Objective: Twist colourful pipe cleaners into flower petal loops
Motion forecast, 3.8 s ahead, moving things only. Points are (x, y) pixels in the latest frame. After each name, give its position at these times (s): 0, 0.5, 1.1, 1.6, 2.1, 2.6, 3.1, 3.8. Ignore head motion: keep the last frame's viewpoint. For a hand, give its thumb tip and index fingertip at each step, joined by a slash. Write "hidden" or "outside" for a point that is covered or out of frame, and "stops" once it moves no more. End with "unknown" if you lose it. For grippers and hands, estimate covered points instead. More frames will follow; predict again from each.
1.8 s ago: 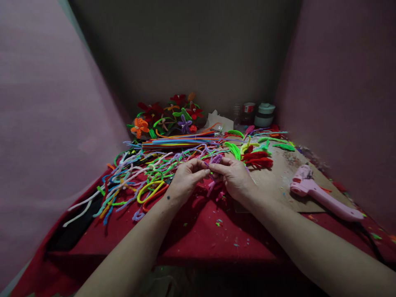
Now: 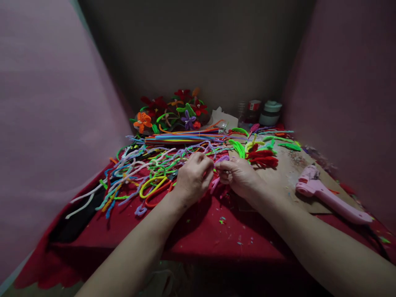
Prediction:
purple looped pipe cleaner: (222, 161) (218, 161) (215, 164) (215, 163) (216, 159) (236, 166) stops
left hand: (212, 169)/(215, 167) (216, 167)/(211, 173) (215, 168)/(210, 173) (213, 167)/(208, 174) (213, 166)/(210, 171) (212, 160)/(211, 161) (230, 157)/(230, 159) (222, 155)/(223, 157)
right hand: (215, 166)/(224, 169) (214, 166)/(212, 168) (216, 159)/(216, 172) (217, 157)/(216, 167) (215, 160)/(215, 169) (194, 195)/(202, 203) stops

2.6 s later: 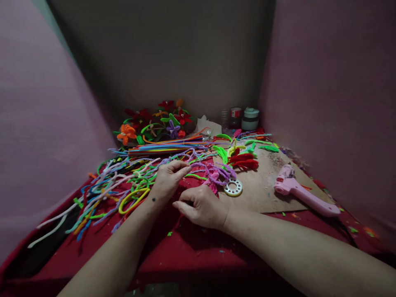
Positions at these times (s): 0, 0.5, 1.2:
left hand: (194, 167)/(193, 168) (213, 163)/(214, 165) (205, 162)/(207, 164)

